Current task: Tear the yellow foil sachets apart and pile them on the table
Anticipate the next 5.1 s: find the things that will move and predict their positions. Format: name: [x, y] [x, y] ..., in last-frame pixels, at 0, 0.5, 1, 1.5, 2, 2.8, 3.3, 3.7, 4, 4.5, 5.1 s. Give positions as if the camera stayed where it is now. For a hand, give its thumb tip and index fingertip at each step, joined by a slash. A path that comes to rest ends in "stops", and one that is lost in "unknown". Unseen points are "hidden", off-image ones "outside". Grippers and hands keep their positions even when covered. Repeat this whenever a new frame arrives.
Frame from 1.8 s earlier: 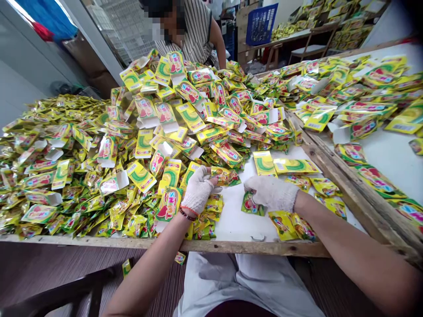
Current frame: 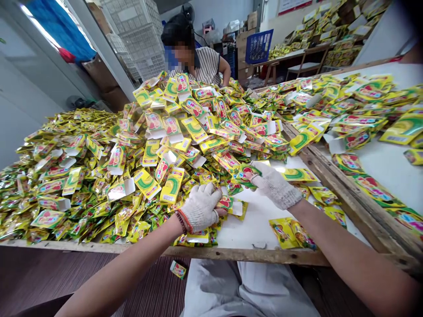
green and yellow foil sachet bunch: [246, 174] [252, 176] [253, 190] [246, 185] hidden hidden hidden hidden hidden hidden hidden
yellow watermelon-print carton: [223, 204] [224, 181] [232, 191] [231, 187] [232, 188] [229, 180] hidden hidden hidden hidden hidden
yellow foil sachet bunch: hidden hidden hidden hidden hidden [238, 207] [238, 207] [247, 209] [243, 189] [236, 197] [258, 228]
left hand: [226, 212]/[221, 196] [229, 190]/[220, 177] [232, 200]/[229, 185] [230, 195]/[227, 181] [231, 196]/[229, 181] [230, 182]/[221, 178] [233, 184]/[231, 181] [230, 182]/[227, 175] [226, 183]/[217, 179] [231, 194]/[227, 192] [205, 231]/[219, 220]
right hand: [247, 174]/[246, 172] [249, 175]/[248, 173] [253, 189]/[260, 191] [245, 182]/[247, 186] [234, 194]/[240, 197] [235, 180]/[247, 187] [247, 191]/[248, 194] [248, 208]/[249, 199] [247, 192]/[257, 185] [233, 194]/[240, 187] [253, 227]/[257, 222]

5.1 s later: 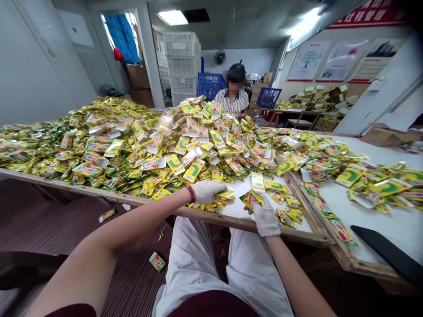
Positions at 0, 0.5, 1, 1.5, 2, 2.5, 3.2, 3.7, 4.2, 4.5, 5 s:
yellow watermelon-print carton: hidden hidden [234, 193] [241, 194] [241, 188] [240, 183] hidden hidden hidden hidden hidden
green and yellow foil sachet bunch: hidden hidden hidden hidden hidden hidden hidden [239, 187] [243, 182] [245, 179] [237, 181]
left hand: [216, 199]/[226, 195] [234, 196]/[230, 186] [236, 207]/[233, 187] [242, 207]/[238, 190] [238, 196]/[239, 182] [242, 181]/[237, 182] [221, 178]/[223, 177] [222, 185]/[219, 177] [230, 179]/[231, 178] [228, 174]/[228, 172] [237, 177]/[231, 182]
right hand: [249, 197]/[251, 198] [257, 192]/[256, 193] [254, 191]/[255, 195] [250, 188]/[250, 191] [247, 190]/[247, 193] [244, 184]/[249, 190] [241, 183]/[237, 181] [241, 189]/[244, 189] unknown

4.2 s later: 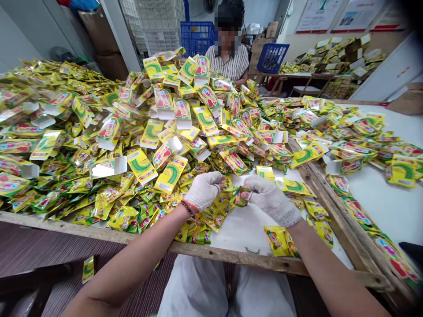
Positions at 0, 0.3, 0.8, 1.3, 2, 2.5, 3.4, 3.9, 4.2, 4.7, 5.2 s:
green and yellow foil sachet bunch: [243, 187] [247, 184] [236, 191] [234, 193] [244, 182] [242, 190] hidden hidden hidden hidden hidden
yellow watermelon-print carton: hidden hidden hidden hidden [223, 187] [230, 193] [232, 181] [292, 167] hidden hidden hidden
yellow foil sachet bunch: hidden hidden hidden hidden hidden hidden hidden hidden [233, 190] [228, 186] [233, 178]
left hand: [224, 185]/[226, 182] [221, 178]/[221, 174] [236, 188]/[226, 193] [205, 185]/[196, 175] [224, 196]/[220, 173] [221, 200]/[228, 184] [233, 187]/[227, 176] [230, 195]/[220, 198] [229, 204]/[222, 196] [219, 174]/[209, 178] [228, 178]/[218, 179]

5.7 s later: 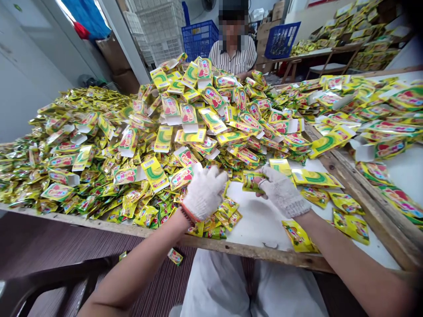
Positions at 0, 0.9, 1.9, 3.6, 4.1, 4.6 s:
yellow foil sachet bunch: [253, 181] [261, 178] hidden hidden hidden hidden
yellow foil sachet bunch: [315, 196] [315, 196] [315, 196] [309, 193] [291, 207] [258, 184]
right hand: [253, 179]/[253, 178] [258, 172]/[259, 171] [255, 180]/[261, 183] [312, 196]/[314, 201] [291, 204]/[295, 200] [257, 184]/[262, 186]

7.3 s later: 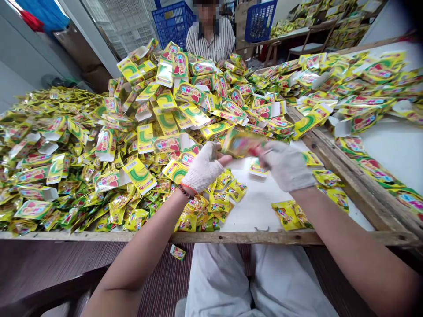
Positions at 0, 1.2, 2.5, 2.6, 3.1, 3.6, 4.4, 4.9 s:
green and yellow foil sachet bunch: hidden [235, 165] [243, 165] [243, 167] [246, 178] hidden hidden hidden
yellow watermelon-print carton: hidden hidden [201, 175] [199, 173] [225, 174] [233, 179] [230, 175] [230, 174]
right hand: [264, 147]/[272, 153] [237, 168]/[247, 169] [239, 163]/[242, 161] [239, 166]/[241, 163] [242, 174]/[239, 171] unknown

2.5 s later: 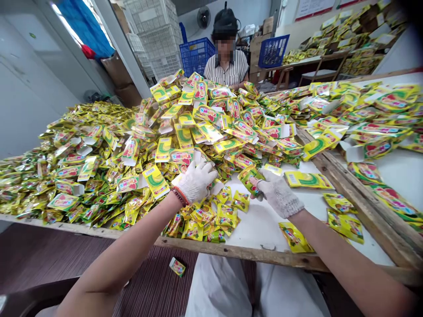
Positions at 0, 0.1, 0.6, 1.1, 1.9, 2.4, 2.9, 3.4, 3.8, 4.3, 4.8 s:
green and yellow foil sachet bunch: [251, 180] [251, 182] [254, 193] hidden hidden hidden hidden hidden hidden hidden hidden
yellow watermelon-print carton: [210, 186] [209, 184] [233, 188] [241, 193] [238, 189] [238, 188] [237, 181] [315, 125] hidden hidden hidden
yellow foil sachet bunch: hidden hidden hidden hidden hidden hidden hidden [239, 200] [240, 198] [246, 206] [247, 182]
left hand: [207, 188]/[215, 177] [206, 189]/[214, 177] [233, 197]/[235, 181] [242, 201]/[242, 184] [238, 199]/[237, 181] [238, 199]/[236, 180] [240, 186]/[232, 175] [221, 173]/[218, 170] [225, 179]/[225, 178] [236, 174]/[234, 173] [240, 181]/[238, 182]
right hand: [247, 179]/[250, 177] [247, 181]/[249, 178] [250, 189]/[247, 186] unknown

